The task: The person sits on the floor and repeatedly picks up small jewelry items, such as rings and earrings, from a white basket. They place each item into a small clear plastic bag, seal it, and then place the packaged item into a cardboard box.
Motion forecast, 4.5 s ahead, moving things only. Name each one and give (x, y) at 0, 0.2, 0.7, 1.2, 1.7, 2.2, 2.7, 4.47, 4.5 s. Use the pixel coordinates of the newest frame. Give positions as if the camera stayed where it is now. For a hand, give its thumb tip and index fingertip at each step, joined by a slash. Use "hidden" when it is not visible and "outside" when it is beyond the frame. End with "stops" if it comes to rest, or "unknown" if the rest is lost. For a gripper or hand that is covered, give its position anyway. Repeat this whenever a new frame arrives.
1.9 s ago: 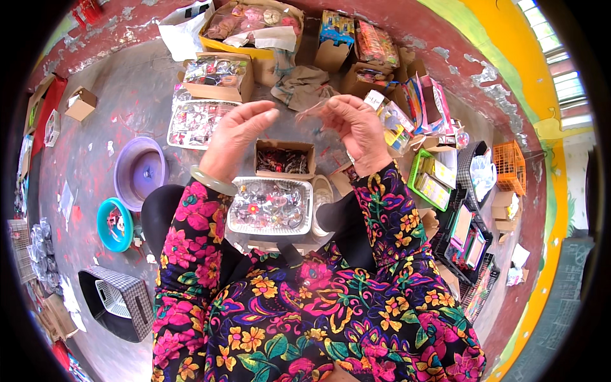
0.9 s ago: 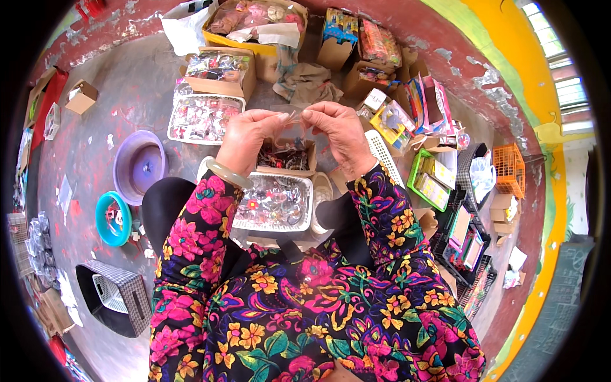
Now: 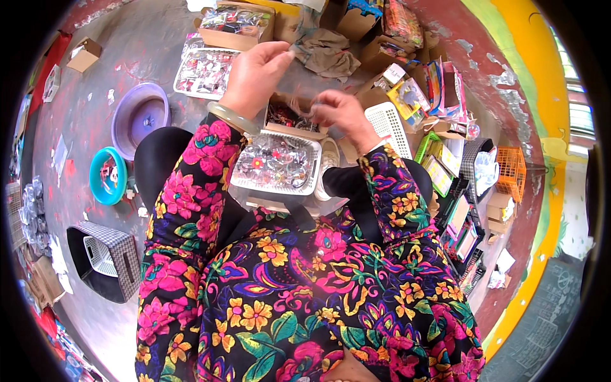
small clear bag with jewelry: (304, 112) (284, 151) hidden hidden hidden hidden hidden hidden hidden
stack of clear bags with red strips: hidden hidden hidden hidden (387, 173) (382, 168) (389, 97) (271, 82) (270, 83)
left hand: (288, 56)/(285, 49) (302, 90)/(300, 82) (316, 102)/(325, 89) (302, 94)/(316, 78) (302, 102)/(311, 90) (305, 107)/(314, 97) (319, 95)/(319, 86) (282, 67)/(284, 62) (281, 67)/(284, 62)
right hand: (313, 110)/(311, 107) (293, 155)/(292, 150) (294, 143)/(294, 144) (423, 120)/(420, 120) (400, 158)/(397, 161) (383, 160)/(391, 157) (405, 112)/(406, 109) (309, 94)/(314, 100) (310, 94)/(314, 98)

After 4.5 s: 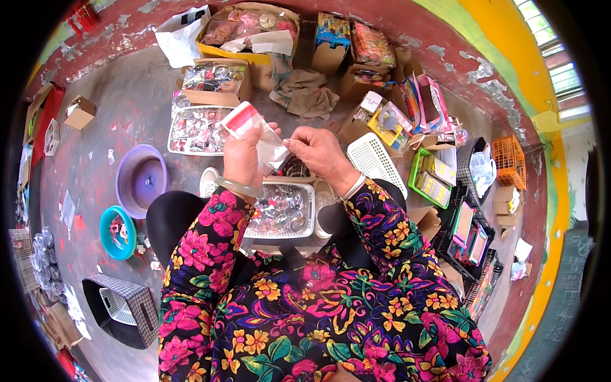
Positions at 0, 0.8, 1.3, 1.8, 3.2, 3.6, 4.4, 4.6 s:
stack of clear bags with red strips: (256, 136) (263, 125) (256, 130) (246, 123) (385, 169) stops
single clear bag with red strip: hidden hidden hidden (296, 182) hidden (314, 92) (286, 130) (294, 146)
left hand: (259, 124)/(262, 118) (272, 121)/(272, 109) (261, 121)/(266, 114) (240, 108)/(248, 98) (268, 125)/(280, 124) (278, 123)/(294, 122) (272, 124)/(280, 124) (290, 144)/(293, 145)
right hand: (287, 144)/(293, 147) (286, 137)/(280, 135) (280, 146)/(272, 139) (288, 138)/(282, 144) (399, 180)/(399, 185) (343, 99)/(341, 81) (312, 129)/(316, 117) (301, 139)/(296, 136)

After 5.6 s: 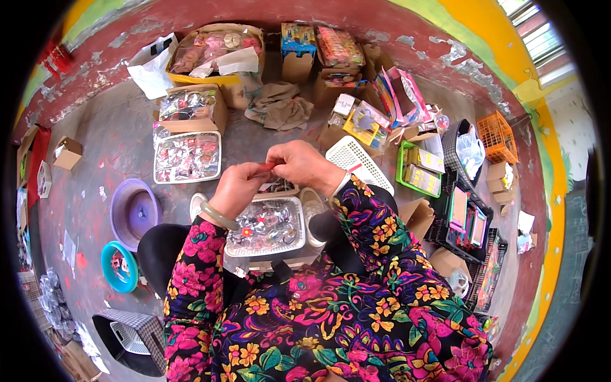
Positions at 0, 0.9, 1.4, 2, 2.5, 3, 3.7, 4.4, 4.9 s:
single clear bag with red strip: (270, 174) (268, 168) (260, 160) (271, 166) (272, 164) (272, 168) stops
left hand: (266, 177)/(268, 171) (263, 167)/(268, 163) (253, 155)/(261, 153) (261, 162)/(266, 155) (260, 162)/(267, 152) (261, 161)/(269, 149) (261, 163)/(268, 145) (264, 170)/(265, 171) (267, 174)/(265, 174)
right hand: (273, 170)/(272, 167) (269, 170)/(268, 163) (272, 151)/(271, 152) (274, 161)/(278, 156) (276, 157)/(276, 155) (280, 163)/(275, 160) (278, 165)/(277, 166) (279, 158)/(274, 160) (275, 159)/(274, 162)

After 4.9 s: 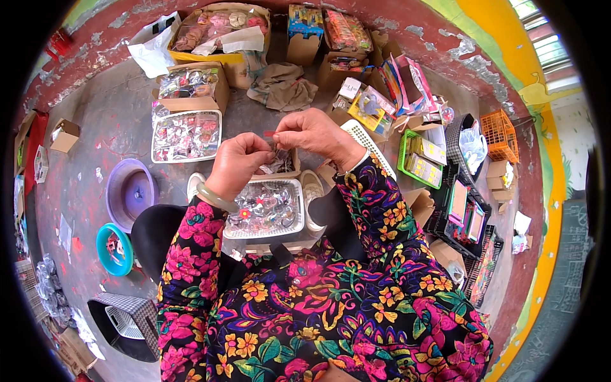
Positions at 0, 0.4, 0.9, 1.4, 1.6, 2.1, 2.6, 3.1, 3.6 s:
left hand: (270, 153)/(268, 153) (272, 154)/(269, 154) (275, 152)/(274, 150) (275, 160)/(272, 158) (274, 160)/(272, 158) (276, 163)/(273, 162) (280, 166)/(280, 161) (284, 155)/(287, 146) (269, 147)/(277, 144)
right hand: (280, 138)/(278, 142) (282, 144)/(285, 144) (280, 136)/(279, 141) (277, 134)/(277, 139) (278, 136)/(277, 139) (282, 152)/(283, 146) (280, 159)/(283, 148) (279, 155)/(277, 131) (271, 151)/(269, 127)

